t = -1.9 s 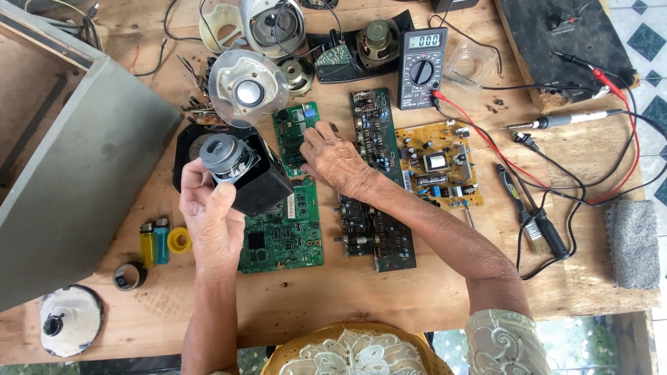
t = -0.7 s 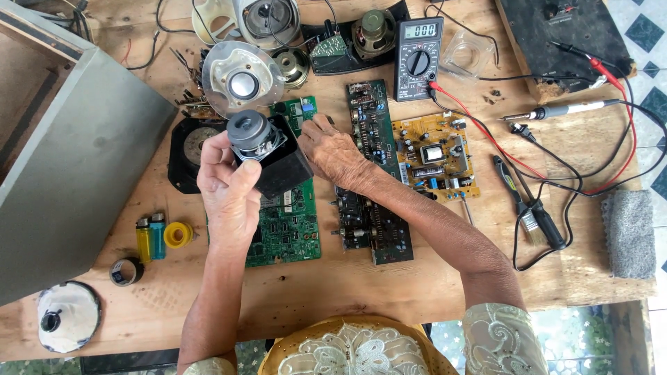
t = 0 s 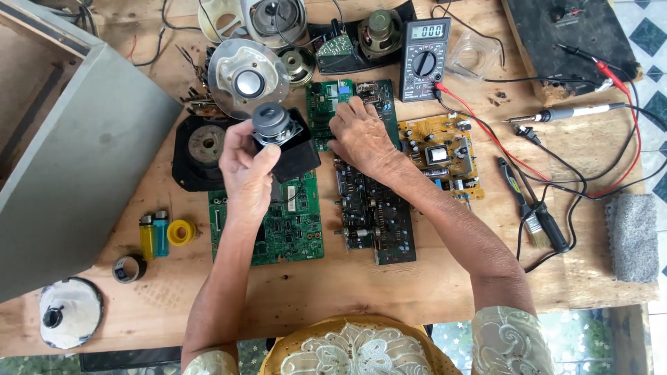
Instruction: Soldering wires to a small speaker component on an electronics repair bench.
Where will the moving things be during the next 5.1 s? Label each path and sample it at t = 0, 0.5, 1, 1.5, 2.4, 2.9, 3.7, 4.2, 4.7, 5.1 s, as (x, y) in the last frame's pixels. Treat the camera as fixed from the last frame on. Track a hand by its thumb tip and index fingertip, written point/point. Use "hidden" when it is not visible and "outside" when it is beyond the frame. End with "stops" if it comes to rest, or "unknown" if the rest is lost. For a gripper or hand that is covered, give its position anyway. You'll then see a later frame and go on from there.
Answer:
clear-handled screwdriver: (469, 206) (469, 206) (469, 206) (469, 206) (469, 206) (469, 206) (469, 206) (469, 206) (469, 206) (481, 233)
left hand: (279, 146)/(256, 120) (284, 142)/(263, 119) (295, 149)/(271, 121) (291, 147)/(268, 121) (294, 149)/(272, 114) (296, 152)/(274, 115) (293, 150)/(270, 117) (285, 147)/(267, 120) (272, 148)/(260, 120) (274, 149)/(261, 120)
right hand: (330, 145)/(339, 131) (308, 140)/(296, 106) (293, 136)/(283, 100) (286, 136)/(277, 105) (282, 129)/(282, 108) (283, 139)/(283, 113) (294, 125)/(287, 105) (490, 129)/(492, 108) (519, 212)/(523, 213) (471, 248)/(486, 249)

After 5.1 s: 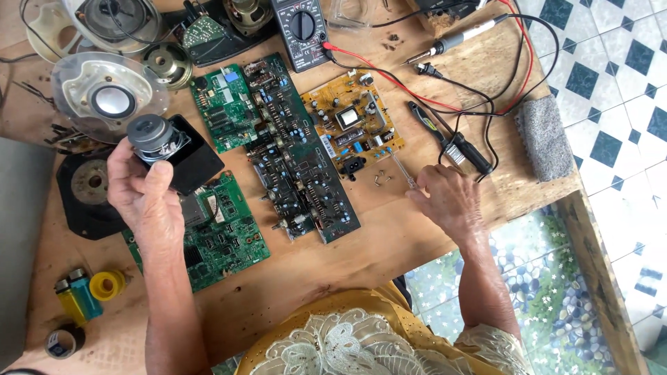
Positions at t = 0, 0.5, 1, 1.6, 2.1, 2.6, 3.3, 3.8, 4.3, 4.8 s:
clear-handled screwdriver: (410, 180) (435, 157) (490, 128) (423, 163) (400, 161) stops
grey and white soldering iron: (459, 39) (459, 39) (459, 39) (459, 39) (459, 39) (464, 36) (467, 39) (512, 55) (551, 51) (407, 40)
right hand: (411, 195)/(424, 191) (437, 176)/(445, 174) (498, 141)/(494, 131) (424, 173)/(416, 164) (425, 164)/(420, 154) (475, 18)/(472, 51) (474, 34)/(468, 44) (517, 40)/(506, 37) (588, 24)/(569, 37) outside/(389, 32)

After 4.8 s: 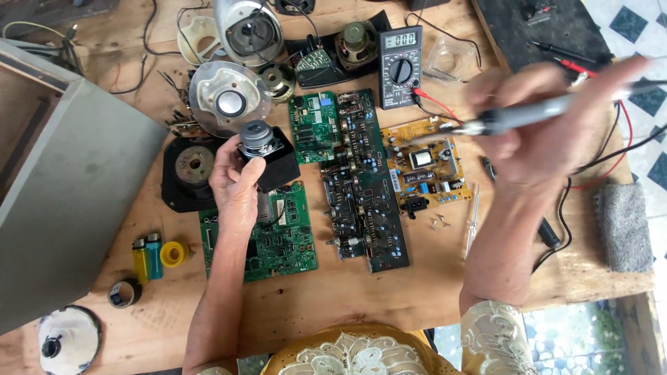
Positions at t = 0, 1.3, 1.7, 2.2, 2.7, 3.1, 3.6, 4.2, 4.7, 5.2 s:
small speaker in black housing: (268, 155) (283, 154) (284, 157) (287, 159) stops
grey and white soldering iron: (526, 115) (388, 110) (383, 115) (396, 114) (395, 112) (392, 114) (388, 114) stops
left hand: (261, 161)/(244, 136) (276, 158)/(255, 127) (277, 162)/(259, 130) (280, 165)/(262, 131) stops
right hand: (629, 77)/(507, 104) (347, 123)/(354, 111) (344, 128)/(349, 117) (352, 130)/(359, 120) (348, 133)/(354, 119) (347, 133)/(351, 119) stops

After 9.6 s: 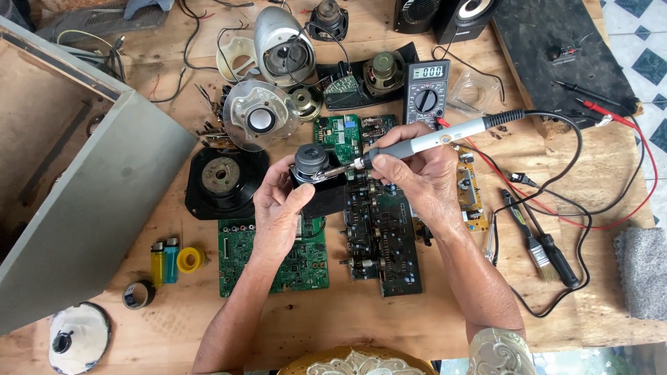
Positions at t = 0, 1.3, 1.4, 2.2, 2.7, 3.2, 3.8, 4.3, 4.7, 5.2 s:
right hand: (375, 156)/(382, 147) (367, 166)/(379, 154) (367, 167)/(378, 154) (372, 167)/(380, 155) (371, 166)/(379, 153) (371, 164)/(378, 152) (371, 163)/(378, 150) (374, 163)/(379, 150) (372, 163)/(378, 150) (382, 160)/(388, 148)

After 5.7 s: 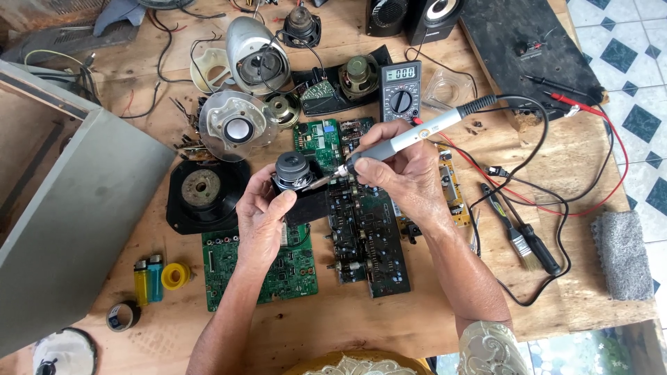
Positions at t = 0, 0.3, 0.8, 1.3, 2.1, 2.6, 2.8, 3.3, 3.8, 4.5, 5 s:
grey and white soldering iron: (399, 143) (393, 142) (402, 141) (393, 143) (390, 142) (395, 147) (399, 142) (420, 135) (419, 133) (443, 108) (448, 110)
left hand: (296, 193)/(280, 163) (295, 192)/(279, 163) (300, 195)/(281, 163) (304, 196)/(285, 164) (306, 196)/(286, 164) (308, 199)/(289, 166) (309, 198)/(289, 164) (303, 195)/(284, 162) stops
right hand: (356, 161)/(363, 144) (352, 163)/(362, 140) (358, 159)/(369, 135) (351, 162)/(362, 141) (348, 162)/(360, 148) (352, 162)/(364, 149) (359, 166)/(368, 150) (377, 152)/(388, 136) (375, 153)/(392, 120) (433, 115)/(417, 107) (432, 125)/(425, 103)

